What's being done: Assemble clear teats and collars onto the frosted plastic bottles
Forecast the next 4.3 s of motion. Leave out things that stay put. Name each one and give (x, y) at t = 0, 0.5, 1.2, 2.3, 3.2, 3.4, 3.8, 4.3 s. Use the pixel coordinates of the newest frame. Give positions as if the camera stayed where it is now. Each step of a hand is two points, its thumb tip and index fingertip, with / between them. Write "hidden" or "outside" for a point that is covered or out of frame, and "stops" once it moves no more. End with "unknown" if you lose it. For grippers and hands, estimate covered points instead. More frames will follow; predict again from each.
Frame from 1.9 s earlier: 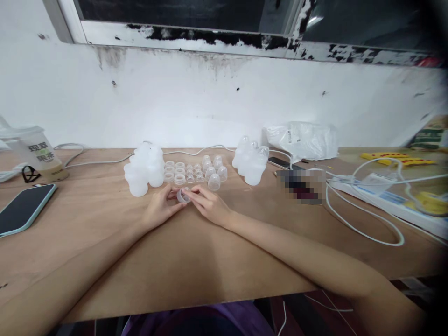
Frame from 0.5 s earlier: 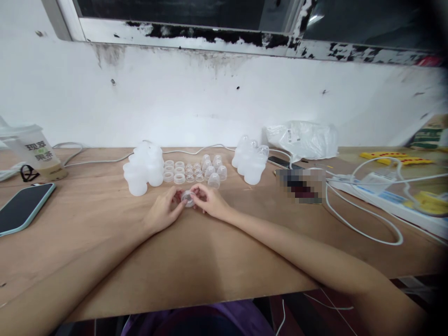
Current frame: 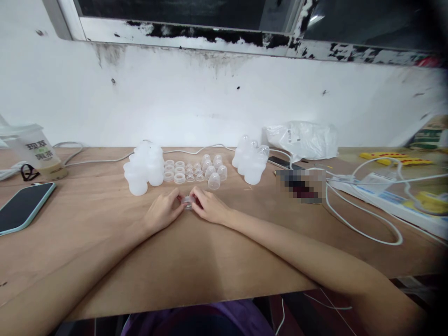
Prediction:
right hand: (193, 203)/(191, 201) (192, 203)/(189, 198) (193, 202)/(187, 198) (191, 199)/(184, 192) (193, 203)/(186, 201) (193, 202)/(186, 201) (192, 201)/(182, 195) (190, 200)/(182, 193)

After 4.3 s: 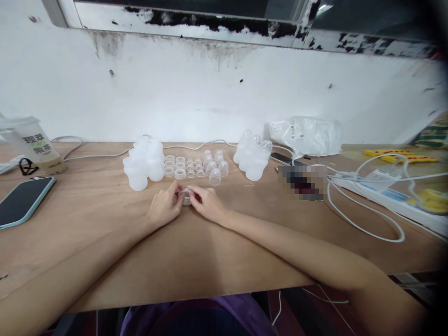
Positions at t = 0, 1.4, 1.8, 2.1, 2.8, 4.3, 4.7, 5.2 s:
clear collar with teat: (186, 196) (197, 178) (197, 178) (199, 178) (196, 179) (196, 194) stops
frosted plastic bottle: (137, 175) hidden (172, 183) (173, 180) (177, 186) (179, 197) stops
right hand: (190, 195)/(183, 189) (202, 178)/(202, 170) (200, 179)/(200, 178) (202, 177)/(203, 179) (195, 186)/(198, 174) (196, 194)/(192, 193) (193, 202)/(188, 182) (192, 200)/(191, 189)

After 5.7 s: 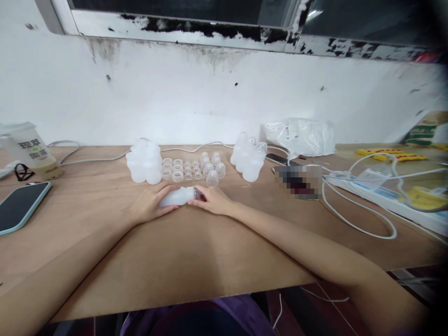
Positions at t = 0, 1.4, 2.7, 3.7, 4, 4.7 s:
clear collar with teat: (195, 194) (186, 179) (184, 176) (194, 188) (193, 192) (184, 185)
frosted plastic bottle: (176, 197) (171, 187) (170, 186) (177, 197) (175, 211) (180, 206)
clear domed bottle cap: (212, 178) (212, 178) (202, 175) (200, 186) (197, 188) (187, 178)
left hand: (177, 206)/(179, 187) (174, 196)/(170, 178) (174, 194)/(169, 176) (180, 207)/(178, 190) (187, 213)/(186, 202) (185, 209)/(185, 191)
right hand: (190, 204)/(192, 195) (213, 176)/(214, 165) (211, 173)/(208, 170) (194, 196)/(194, 181) (192, 202)/(191, 184) (179, 204)/(174, 187)

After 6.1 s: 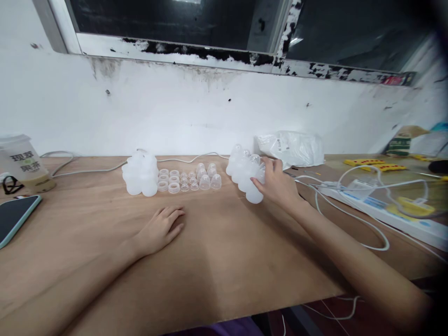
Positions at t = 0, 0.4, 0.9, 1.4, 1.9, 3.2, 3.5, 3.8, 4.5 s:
clear screw collar: (174, 188) (174, 188) (174, 188) (174, 188) (174, 189) (177, 206) (171, 199) (169, 198) (178, 204)
clear silicone teat: (185, 187) (185, 187) (185, 187) (185, 187) (185, 184) (192, 190) (194, 188) (192, 188) (179, 202)
left hand: (182, 225)/(186, 216) (180, 227)/(187, 210) (177, 228)/(183, 204) (176, 222)/(183, 205) (176, 196)/(178, 189) (176, 212)/(181, 194) (175, 207)/(170, 195) (174, 204)/(167, 192) (182, 211)/(181, 195)
right hand: (253, 178)/(263, 159) (206, 217)/(199, 189) (192, 229)/(183, 212) (192, 226)/(183, 212) (183, 183)/(184, 180) (192, 193)/(191, 189) (196, 188)/(196, 190) (194, 190)/(194, 188) (187, 207)/(175, 193)

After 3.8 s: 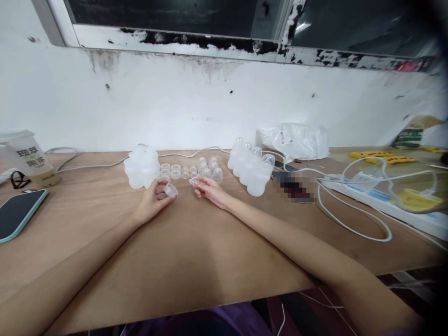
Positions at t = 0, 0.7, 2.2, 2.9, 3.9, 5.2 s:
clear screw collar: (171, 190) (180, 196) (182, 203) (180, 201) stops
clear silicone teat: (194, 181) (181, 194) (183, 202) (181, 199) (181, 196) (178, 194)
left hand: (175, 197)/(169, 185) (183, 204)/(183, 188) (179, 206)/(177, 204) (177, 204)/(175, 201) (179, 202)/(177, 198) (177, 200)/(175, 199)
right hand: (195, 183)/(195, 181) (188, 200)/(176, 186) (187, 203)/(179, 200) (188, 204)/(178, 196) (186, 202)/(177, 194) (187, 200)/(182, 196)

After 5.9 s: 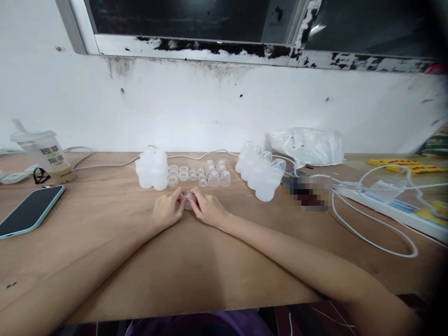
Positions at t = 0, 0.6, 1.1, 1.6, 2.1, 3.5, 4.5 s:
clear screw collar: (188, 201) (189, 201) (189, 200) (189, 198) (192, 196) (200, 184) (200, 191)
clear silicone teat: (188, 198) (189, 199) (189, 199) (190, 196) (192, 194) (201, 184) (205, 189)
frosted plastic bottle: (160, 176) (160, 176) (160, 176) (160, 176) (160, 176) (181, 194) (182, 196)
left hand: (186, 199)/(186, 196) (188, 198)/(186, 196) (187, 199)/(186, 196) (186, 202)/(187, 197) (176, 194)/(177, 179) (187, 204)/(182, 194) (183, 205)/(183, 185)
right hand: (191, 200)/(190, 197) (194, 198)/(192, 198) (193, 199)/(190, 196) (194, 203)/(189, 193) (195, 197)/(186, 189) (205, 180)/(203, 175) (200, 199)/(197, 180)

